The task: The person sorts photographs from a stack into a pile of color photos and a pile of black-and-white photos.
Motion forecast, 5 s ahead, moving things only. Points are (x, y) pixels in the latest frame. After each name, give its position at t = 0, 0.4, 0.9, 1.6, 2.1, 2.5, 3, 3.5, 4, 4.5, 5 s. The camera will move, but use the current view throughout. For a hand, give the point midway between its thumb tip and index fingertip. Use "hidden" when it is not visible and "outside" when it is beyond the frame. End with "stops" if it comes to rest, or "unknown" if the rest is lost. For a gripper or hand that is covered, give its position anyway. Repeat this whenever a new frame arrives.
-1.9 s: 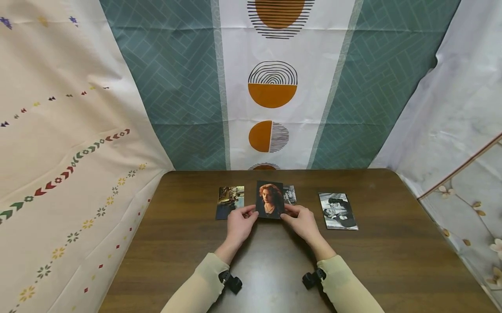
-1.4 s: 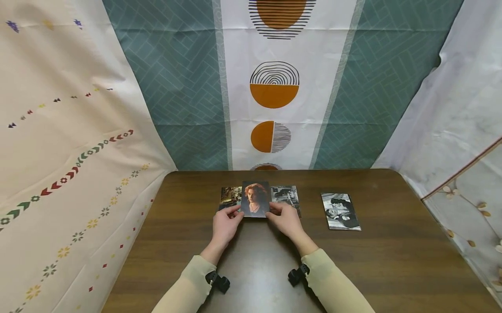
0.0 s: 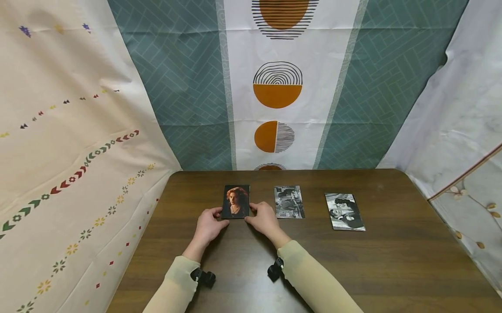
left hand: (222, 217) (223, 216) (222, 216) (223, 217) (223, 215) (231, 213) (256, 210) (284, 216) (303, 222) (306, 222) (318, 223)
right hand: (245, 212) (245, 212) (245, 212) (245, 214) (245, 213) (248, 209) (266, 207) (299, 206) (331, 208) (346, 207) (354, 211)

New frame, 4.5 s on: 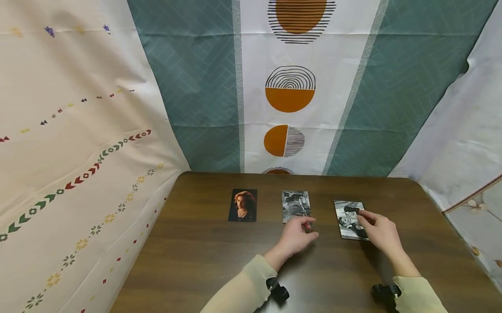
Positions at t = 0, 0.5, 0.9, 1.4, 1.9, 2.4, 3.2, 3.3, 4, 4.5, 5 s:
left hand: (314, 229) (327, 230) (339, 235) (342, 235) (342, 235) (343, 236) (343, 236) (343, 236) (343, 235) stops
right hand: (357, 215) (364, 219) (368, 223) (366, 226) (367, 227) (366, 226) (366, 226) (366, 226) (366, 225) (366, 224) (370, 222)

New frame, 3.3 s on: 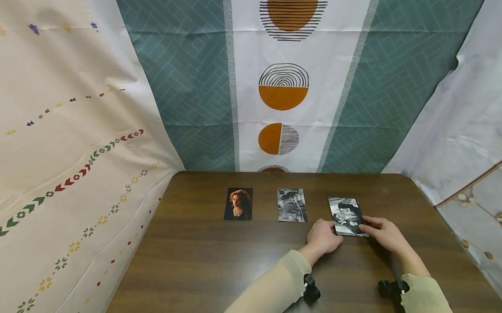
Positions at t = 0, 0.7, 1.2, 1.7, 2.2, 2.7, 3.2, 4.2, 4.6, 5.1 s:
black-and-white photo of people: (348, 217) (348, 217) (348, 217) (349, 216) (345, 211) (330, 205) (309, 202) (293, 205) stops
left hand: (338, 233) (337, 232) (338, 231) (337, 229) (331, 220) (317, 215) (296, 211) (280, 213) stops
right hand: (360, 222) (360, 221) (360, 220) (364, 218) (357, 216) (341, 212) (319, 210) (303, 211) stops

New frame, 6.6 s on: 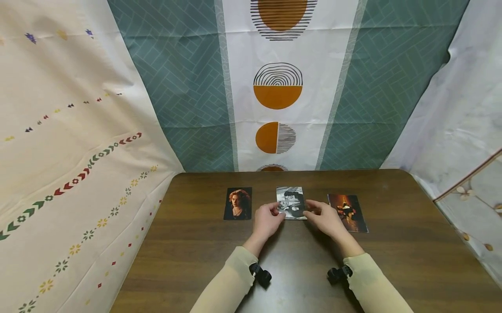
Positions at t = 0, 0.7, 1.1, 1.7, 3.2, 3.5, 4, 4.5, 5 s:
left hand: (281, 210) (310, 218) (327, 223) (333, 223) (335, 225) (336, 224) (335, 225) (335, 223) (333, 219)
right hand: (304, 207) (327, 211) (348, 212) (360, 216) stops

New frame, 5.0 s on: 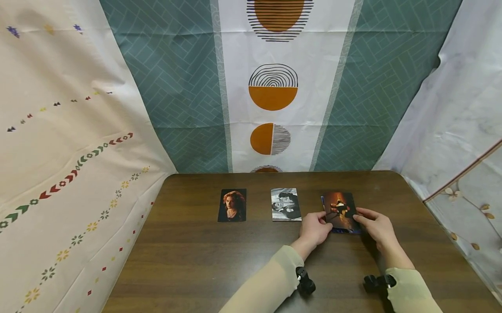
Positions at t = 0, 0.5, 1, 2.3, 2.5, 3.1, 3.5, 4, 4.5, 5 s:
dark orange color photo: (340, 210) (326, 205) (293, 203) (232, 202) stops
left hand: (327, 220) (313, 212) (279, 208) (218, 212) (217, 214) (218, 217) (218, 217) (218, 217) (221, 212) (250, 210)
right hand: (353, 213) (338, 209) (305, 211) (239, 211) (238, 212) (239, 212) (238, 213) (239, 212) (243, 213) (275, 209)

